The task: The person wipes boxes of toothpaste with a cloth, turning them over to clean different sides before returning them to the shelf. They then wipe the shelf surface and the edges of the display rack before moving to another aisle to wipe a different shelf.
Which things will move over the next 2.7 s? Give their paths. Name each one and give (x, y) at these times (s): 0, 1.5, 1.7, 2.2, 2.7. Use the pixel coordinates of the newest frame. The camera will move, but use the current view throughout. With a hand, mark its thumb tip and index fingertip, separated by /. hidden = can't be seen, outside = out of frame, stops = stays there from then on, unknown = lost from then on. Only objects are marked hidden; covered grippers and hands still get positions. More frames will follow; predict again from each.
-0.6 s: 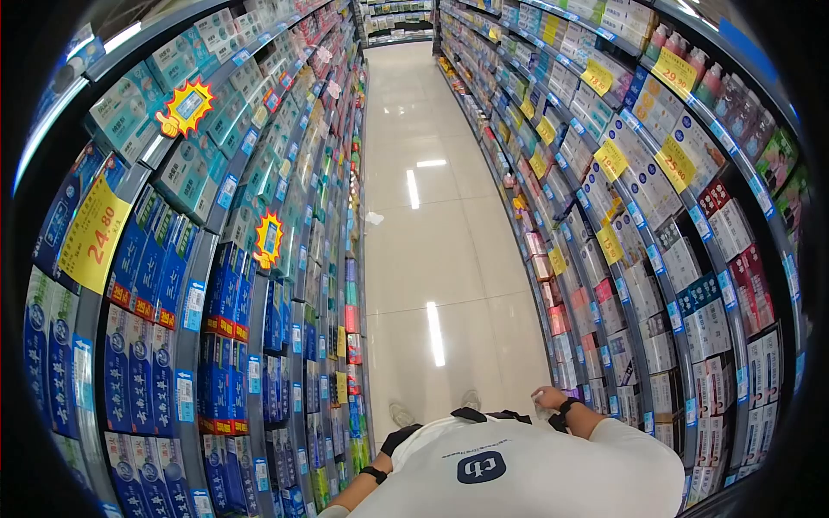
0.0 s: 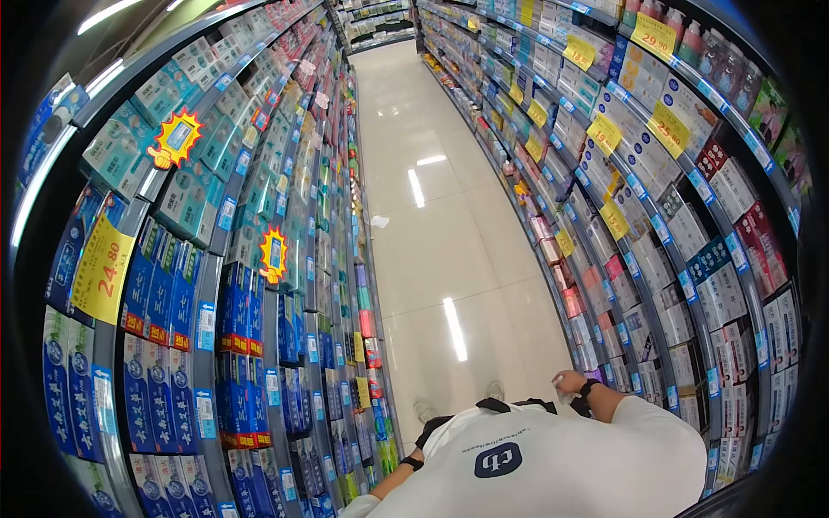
small whitish cloth: (565, 395) (587, 393) (585, 395) (564, 399) (552, 404)
left hand: (428, 447)/(430, 439) (447, 450)/(448, 441) (445, 447)/(447, 438) (424, 435)/(426, 426) (389, 462)/(392, 454)
right hand: (556, 387)/(552, 384) (579, 387)/(576, 382) (577, 388)/(574, 383) (557, 392)/(553, 387) (542, 396)/(540, 391)

